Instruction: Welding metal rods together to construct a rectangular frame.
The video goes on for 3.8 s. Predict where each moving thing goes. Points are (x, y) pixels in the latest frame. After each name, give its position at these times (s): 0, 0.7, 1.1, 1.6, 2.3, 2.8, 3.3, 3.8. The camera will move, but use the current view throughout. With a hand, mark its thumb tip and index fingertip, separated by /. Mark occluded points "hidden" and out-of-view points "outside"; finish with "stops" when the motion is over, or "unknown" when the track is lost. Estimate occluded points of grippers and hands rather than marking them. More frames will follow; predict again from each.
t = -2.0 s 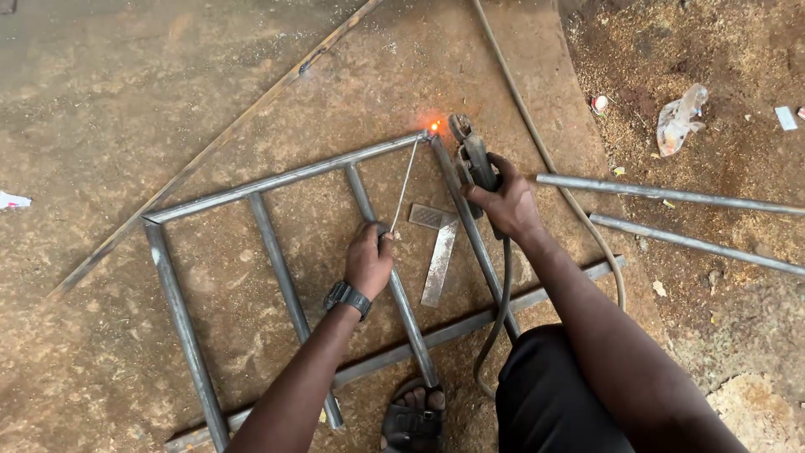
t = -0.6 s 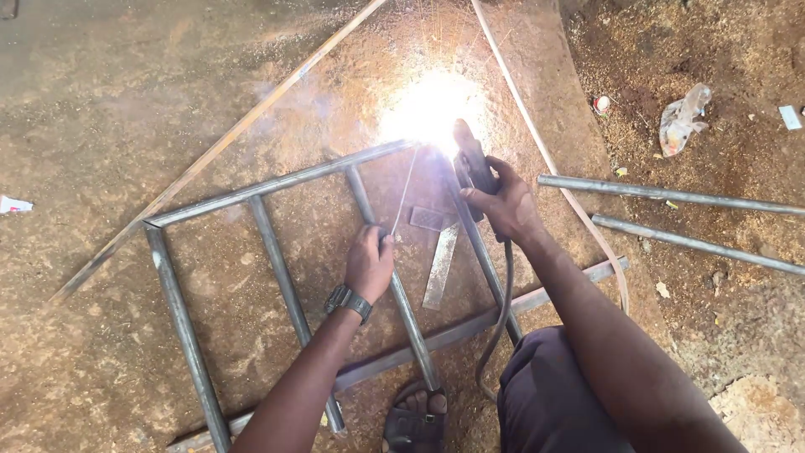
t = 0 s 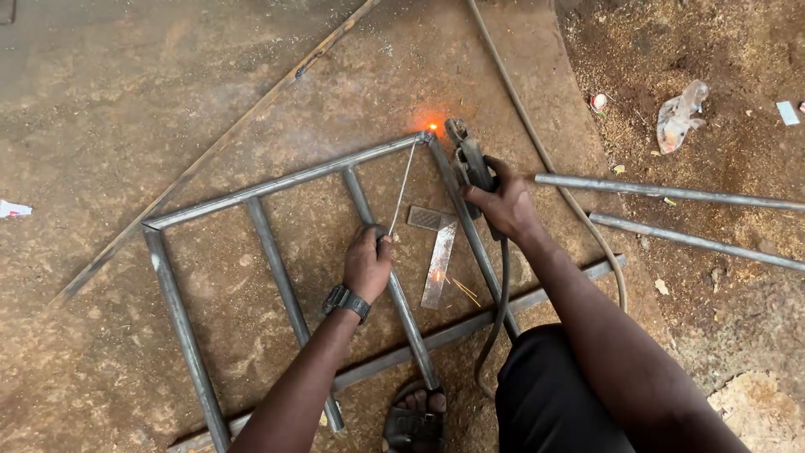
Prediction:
welding electrode holder with cable: (475, 172) (478, 172) (475, 176) (474, 177) (484, 178) (512, 204) (484, 253) (473, 255)
thin welding rod: (402, 191) (402, 192) (401, 193) (400, 194) (393, 188) (338, 258) (348, 349) (244, 321)
left hand: (385, 237)/(383, 233) (385, 239)/(385, 235) (385, 239)/(383, 236) (383, 240)/(384, 236) (384, 240)/(381, 237) (343, 311)/(342, 310) (349, 364)/(344, 362) (239, 378)/(207, 369)
right hand: (466, 193)/(490, 161) (470, 187)/(492, 165) (471, 187)/(490, 166) (468, 187)/(486, 166) (487, 175)/(482, 168) (513, 217)/(499, 205) (494, 270)/(472, 250) (471, 289)/(490, 246)

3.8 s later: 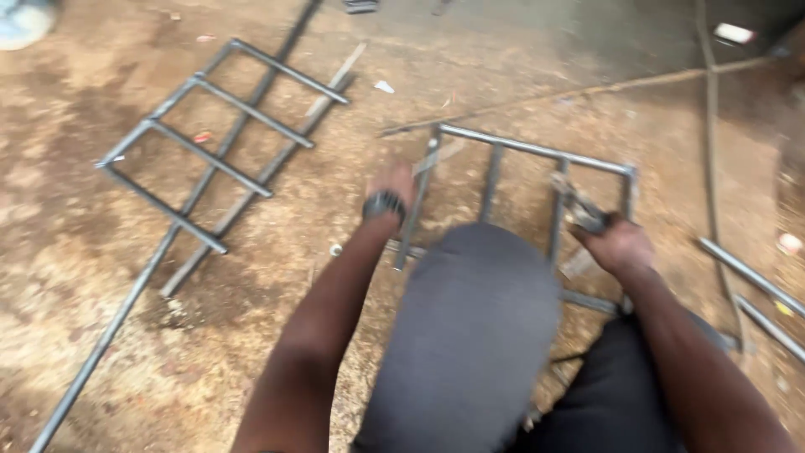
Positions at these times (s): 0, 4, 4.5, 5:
welding electrode holder with cable: (586, 214) hidden hidden (684, 250)
thin welding rod: (434, 157) (317, 122) (288, 92) (352, 154)
thin welding rod: hidden (311, 136) (322, 98) (356, 168)
left hand: (414, 182)/(403, 172) (329, 178)/(327, 179) (312, 122)/(308, 122) (368, 204)/(371, 199)

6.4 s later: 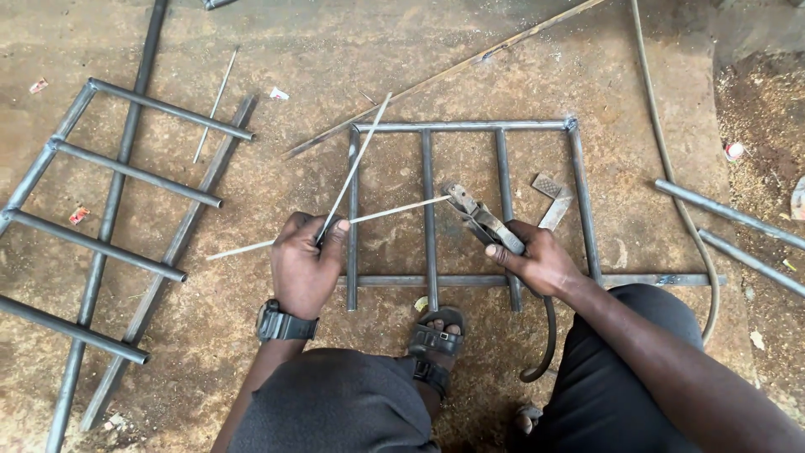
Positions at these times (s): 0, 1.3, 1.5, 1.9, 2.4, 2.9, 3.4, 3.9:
welding electrode holder with cable: (493, 232) (494, 237) (538, 222) (551, 198) (505, 173) (483, 192) (480, 198) (489, 200)
thin welding rod: (355, 166) (351, 162) (289, 83) (354, 163) (380, 187) stops
thin welding rod: (333, 225) (338, 210) (425, 129) (451, 114) (402, 103) (383, 141) (382, 149) (387, 156)
left hand: (345, 224)/(338, 222) (335, 217)/(328, 209) (274, 159)/(274, 153) (369, 192)/(370, 191) (395, 194)/(396, 195) stops
right hand: (488, 250)/(500, 243) (504, 263)/(499, 234) (534, 237)/(538, 213) (543, 236)/(564, 186) (503, 217)/(526, 155) (483, 235)/(495, 173) (484, 235)/(490, 178) (493, 240)/(498, 183)

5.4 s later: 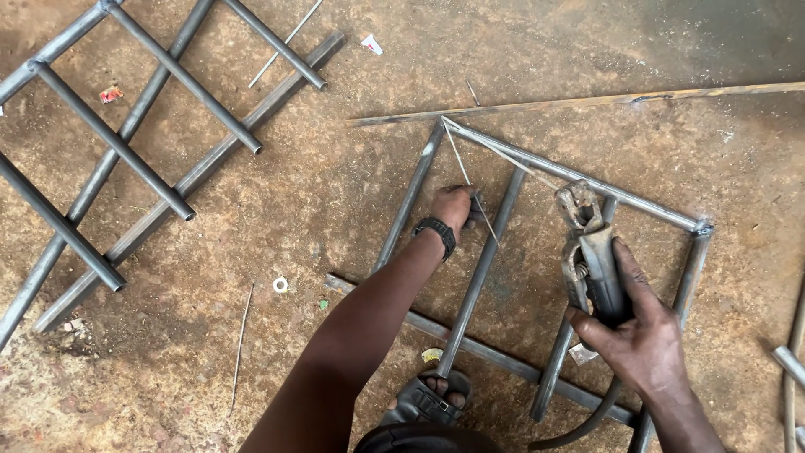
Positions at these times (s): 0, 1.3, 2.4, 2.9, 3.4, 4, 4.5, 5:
welding electrode holder with cable: (595, 260) (612, 270) (612, 274) (656, 290) (570, 292) (601, 273) (596, 270) (607, 274)
thin welding rod: (502, 155) (512, 154) (512, 157) (503, 172) (495, 186) (509, 156) (504, 157) (510, 161)
right hand: (578, 312)/(623, 250) (593, 323)/(640, 257) (597, 326)/(645, 260) (652, 307)/(671, 261) (559, 349)/(591, 270) (582, 321)/(633, 261) (577, 317)/(623, 253) (588, 327)/(636, 262)

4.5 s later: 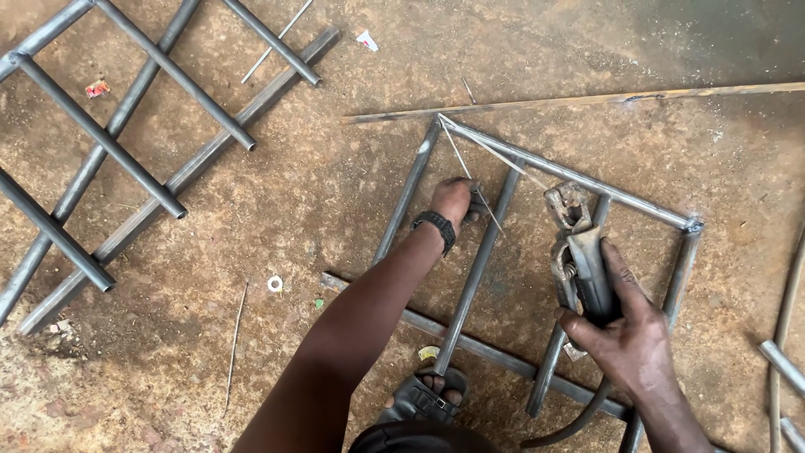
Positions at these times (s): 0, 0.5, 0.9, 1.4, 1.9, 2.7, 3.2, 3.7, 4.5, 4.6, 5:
welding electrode holder with cable: (586, 266) (597, 269) (609, 275) (589, 263) (595, 264) (594, 265) (592, 267) (590, 267) (587, 264) (584, 263) (594, 268)
thin welding rod: (496, 154) (501, 158) (508, 156) (498, 153) (521, 165) (501, 155) stops
right hand: (568, 313)/(612, 249) (579, 322)/(625, 258) (588, 325)/(638, 262) (572, 314)/(616, 250) (579, 318)/(626, 252) (576, 316)/(623, 254) (575, 318)/(622, 254) (572, 319)/(621, 252) (572, 313)/(616, 248) (571, 312)/(613, 248) (577, 322)/(622, 252)

